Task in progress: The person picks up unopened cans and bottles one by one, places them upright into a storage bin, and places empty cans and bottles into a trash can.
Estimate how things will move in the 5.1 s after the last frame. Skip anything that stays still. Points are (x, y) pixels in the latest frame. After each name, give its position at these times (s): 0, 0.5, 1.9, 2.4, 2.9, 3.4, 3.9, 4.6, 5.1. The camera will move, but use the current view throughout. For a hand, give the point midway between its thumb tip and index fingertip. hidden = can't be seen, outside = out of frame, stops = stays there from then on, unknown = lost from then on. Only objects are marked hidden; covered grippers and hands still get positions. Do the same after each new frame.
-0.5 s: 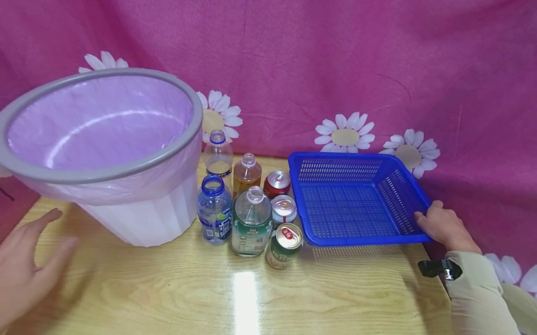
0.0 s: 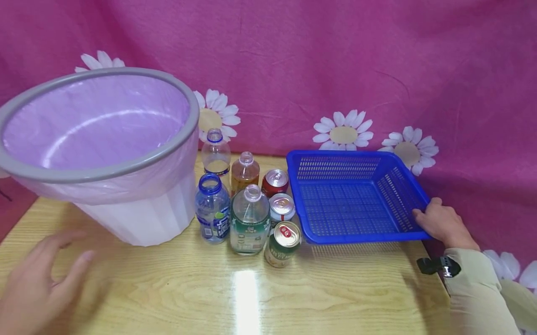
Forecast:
left hand: (101, 236) (138, 246) (206, 203) (212, 191) (221, 186) (223, 184) (225, 190) stops

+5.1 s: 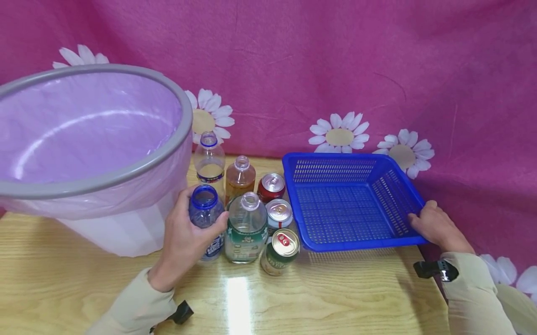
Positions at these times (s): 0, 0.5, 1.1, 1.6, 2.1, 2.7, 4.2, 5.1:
blue-tinted plastic bottle: (206, 215) (208, 215) (200, 217) (192, 225) (190, 230) (196, 235) (177, 232) (167, 201)
left hand: (221, 200) (222, 199) (217, 202) (210, 211) (211, 218) (221, 222) (207, 216) (189, 192)

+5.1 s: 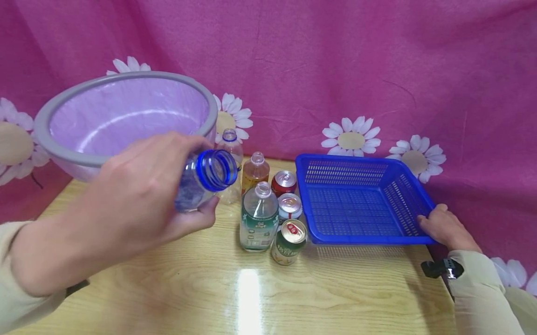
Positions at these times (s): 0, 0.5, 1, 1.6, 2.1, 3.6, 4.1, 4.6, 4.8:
blue-tinted plastic bottle: (195, 184) hidden hidden (152, 124) (146, 114) (166, 120) (159, 118) stops

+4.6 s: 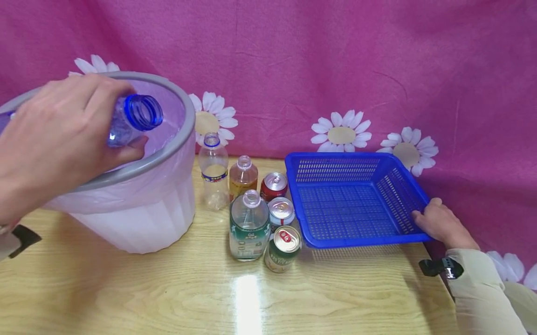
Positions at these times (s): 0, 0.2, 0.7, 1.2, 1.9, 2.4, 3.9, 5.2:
blue-tinted plastic bottle: (122, 124) (122, 123) (125, 123) (126, 124) (131, 130) hidden hidden hidden
left hand: (144, 121) (145, 122) (151, 124) (152, 125) (156, 132) (158, 135) (154, 129) (147, 118)

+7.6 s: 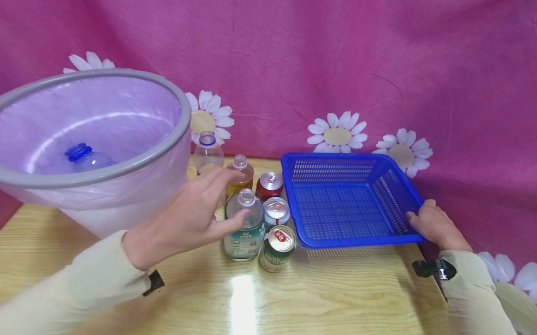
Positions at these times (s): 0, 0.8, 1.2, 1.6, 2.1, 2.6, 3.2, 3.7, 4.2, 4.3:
left hand: (251, 194) (255, 204) (258, 207) (260, 208) (262, 210) stops

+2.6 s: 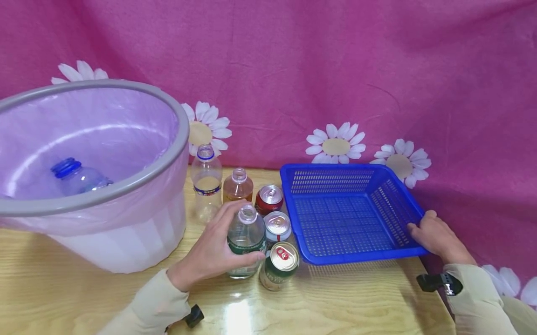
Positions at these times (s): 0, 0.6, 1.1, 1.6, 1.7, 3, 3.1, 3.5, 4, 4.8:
clear bottle with green label: (246, 240) (246, 240) (246, 240) (244, 240) (243, 240) (241, 243) (242, 241) (244, 237) (255, 239) (265, 240)
left hand: (262, 226) (262, 227) (262, 227) (259, 227) (259, 227) (258, 222) (259, 221) (264, 219) (274, 221) (287, 219)

